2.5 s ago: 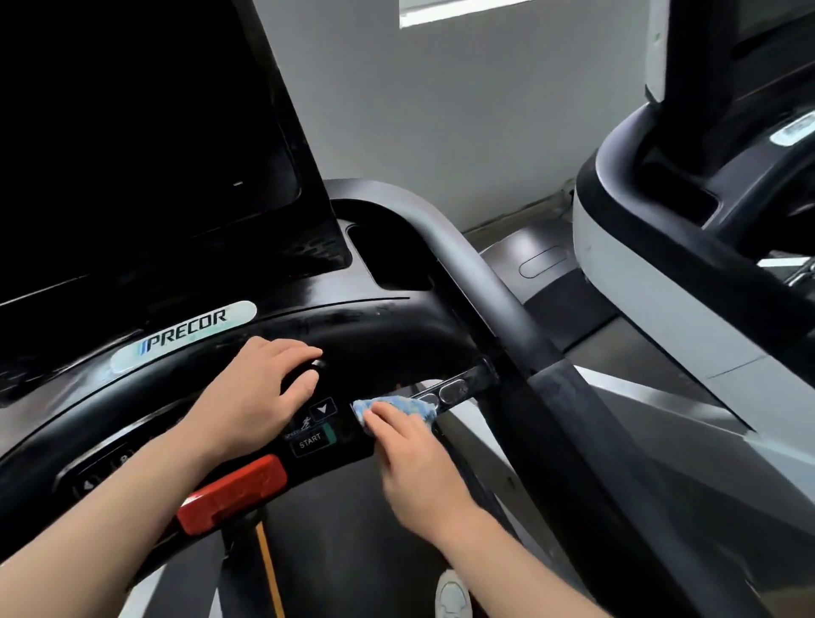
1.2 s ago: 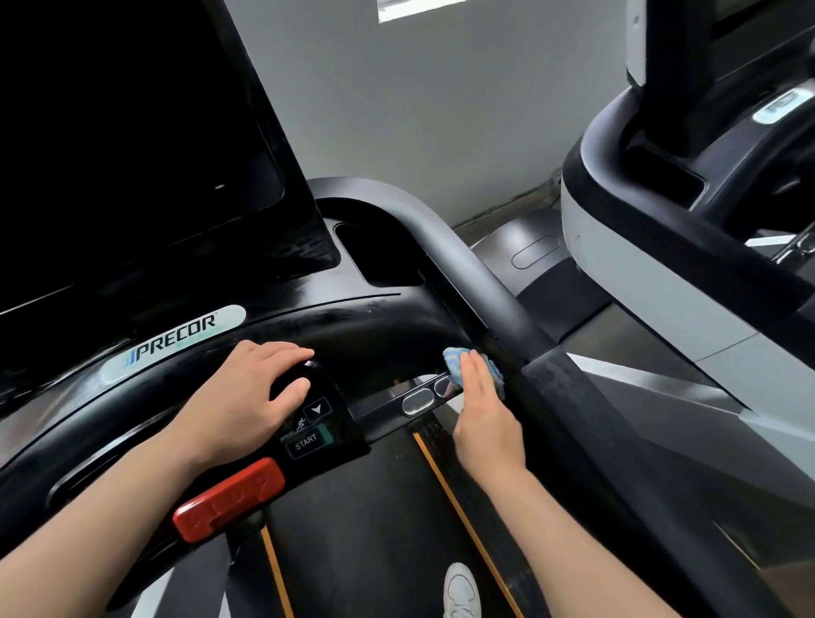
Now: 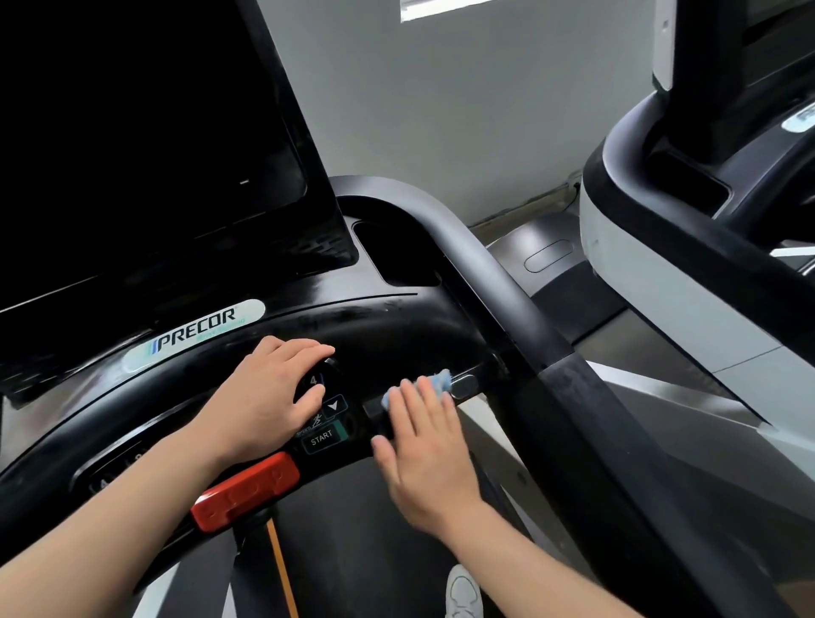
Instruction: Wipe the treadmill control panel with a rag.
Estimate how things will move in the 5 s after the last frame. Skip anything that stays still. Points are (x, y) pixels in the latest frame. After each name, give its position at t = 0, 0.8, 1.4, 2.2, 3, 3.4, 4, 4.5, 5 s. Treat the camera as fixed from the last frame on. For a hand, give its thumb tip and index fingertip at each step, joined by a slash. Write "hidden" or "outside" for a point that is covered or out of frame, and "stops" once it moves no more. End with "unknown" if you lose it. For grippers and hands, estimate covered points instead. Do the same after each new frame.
blue patterned rag: (422, 389) (473, 367) (322, 416) outside outside outside outside outside outside
left hand: (320, 387)/(331, 350) (326, 386)/(336, 348) (311, 403)/(310, 365) outside (97, 576)/(91, 560) (76, 568)/(83, 587) (94, 601)/(86, 555) (117, 599)/(103, 551) (17, 612)/(26, 610)
right hand: (379, 438)/(396, 394) (474, 391)/(476, 361) (304, 395)/(311, 382) outside/(9, 598) (70, 520)/(95, 463) (87, 515)/(103, 458) (90, 514)/(103, 455) (93, 508)/(104, 452) (89, 514)/(102, 453)

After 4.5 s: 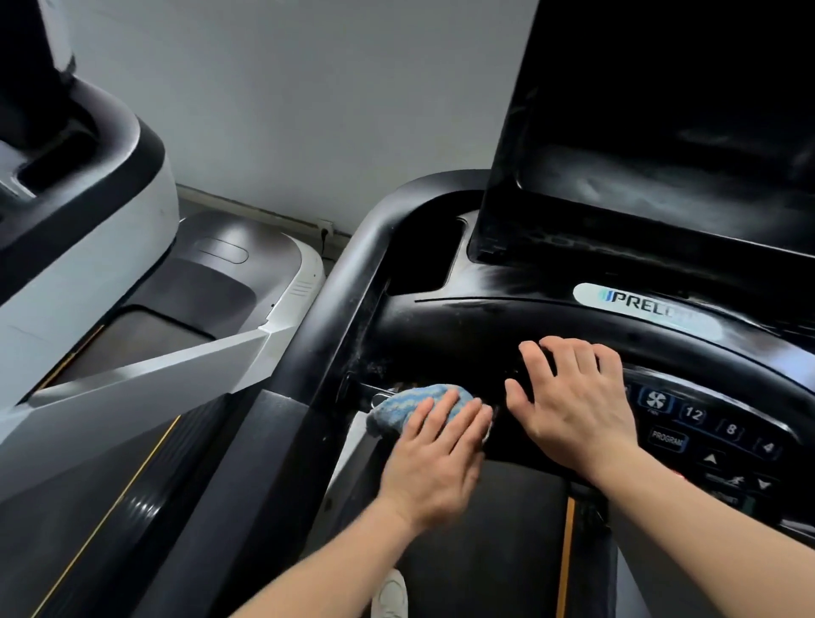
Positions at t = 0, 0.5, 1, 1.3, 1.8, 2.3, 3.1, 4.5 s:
blue patterned rag: (418, 408) (415, 406) (412, 404) (400, 330) (394, 335) (389, 337) (401, 303) (374, 357)
left hand: (480, 453)/(487, 412) (404, 394)/(400, 395) (385, 392)/(394, 385) (381, 341)/(384, 337) (374, 335)/(400, 316) (389, 336)/(391, 308) (390, 337)/(409, 300) (371, 393)/(378, 380)

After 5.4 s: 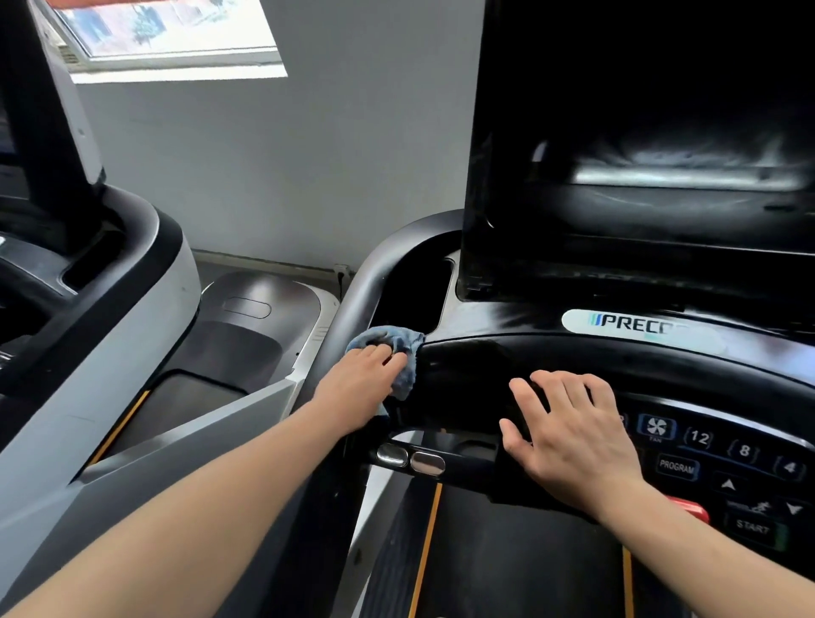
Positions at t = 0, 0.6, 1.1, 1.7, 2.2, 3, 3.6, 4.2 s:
blue patterned rag: (395, 349) (463, 328) (400, 335) (521, 381) (627, 407) (706, 452) (803, 466) outside
left hand: (381, 395)/(392, 369) (465, 354)/(453, 315) (409, 354)/(407, 336) (561, 420)/(574, 388) (636, 410)/(645, 373) (722, 412)/(692, 418) outside outside
right hand: (513, 421)/(530, 382) (512, 421)/(530, 384) (506, 419)/(522, 380) (713, 460)/(711, 421) (765, 494)/(757, 464) outside outside outside

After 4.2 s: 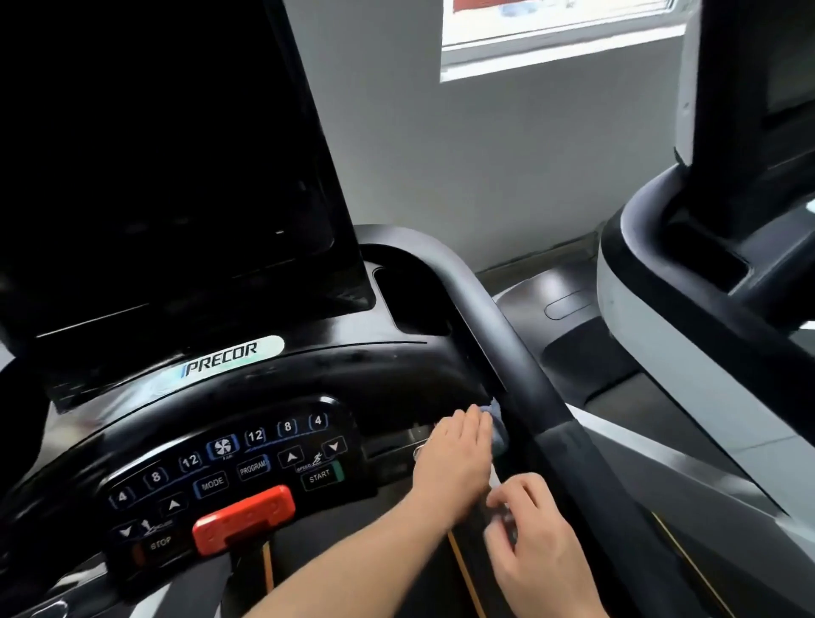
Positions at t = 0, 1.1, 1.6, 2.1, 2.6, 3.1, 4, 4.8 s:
blue patterned rag: (494, 427) (423, 349) (261, 364) (61, 476) (63, 562) (181, 509) outside outside
left hand: (480, 464)/(476, 439) (417, 389)/(410, 389) (241, 389)/(261, 380) (40, 517)/(66, 497) (58, 598)/(77, 569) (191, 538)/(196, 509) outside outside/(6, 612)
right hand: (494, 531)/(489, 518) (476, 507)/(469, 500) (456, 493)/(451, 492) (401, 525)/(391, 532) (326, 578)/(307, 589) outside (290, 609)/outside (124, 592)/(164, 588)

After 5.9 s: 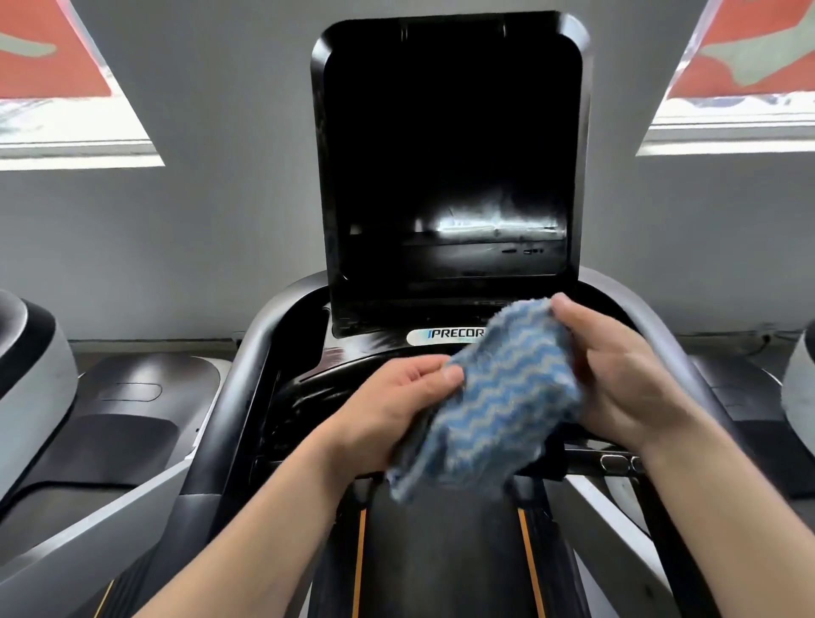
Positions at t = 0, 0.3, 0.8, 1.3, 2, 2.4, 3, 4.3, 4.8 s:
blue patterned rag: (494, 398) (467, 421) (457, 467) (453, 503) (433, 420) (490, 392) (548, 396) (400, 490) (451, 420)
left hand: (465, 377)/(475, 393) (385, 342)/(451, 371) (418, 463)/(404, 402) (391, 476)/(391, 482) (346, 434)/(346, 404) (381, 397)/(384, 379) (382, 388)/(390, 380) (379, 425)/(383, 418) (424, 396)/(420, 385)
right hand: (551, 301)/(505, 331) (495, 389)/(474, 382) (514, 411)/(498, 428) (507, 508)/(509, 505) (376, 462)/(363, 423) (428, 395)/(432, 365) (551, 416)/(558, 402) (423, 477)/(411, 471) (502, 380)/(467, 387)

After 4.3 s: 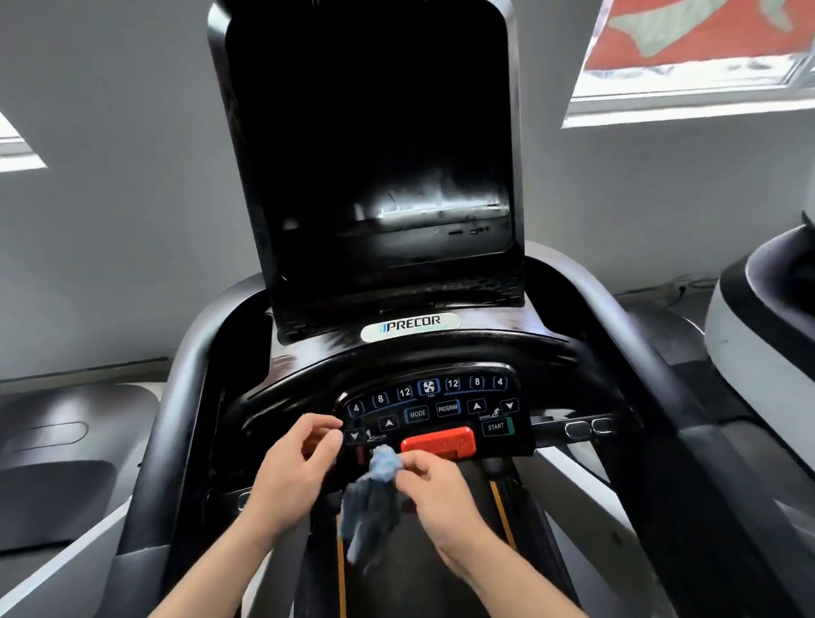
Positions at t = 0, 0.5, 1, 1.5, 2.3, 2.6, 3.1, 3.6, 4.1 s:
blue patterned rag: (372, 501) (418, 423) (431, 371) (429, 407) (788, 527) outside (795, 525) (753, 492) (723, 484)
left hand: (341, 436)/(344, 427) (386, 401)/(380, 390) (354, 330)/(369, 331) (358, 418)/(354, 359) (717, 444)/(666, 428) (803, 557)/(807, 544) (731, 515)/(734, 515) (694, 467)/(699, 462) (692, 474)/(682, 449)
right hand: (395, 481)/(381, 478) (467, 371)/(431, 383) (507, 316)/(470, 329) (505, 377)/(495, 323) outside outside outside (790, 453)/(806, 440) (724, 496)/(749, 460)

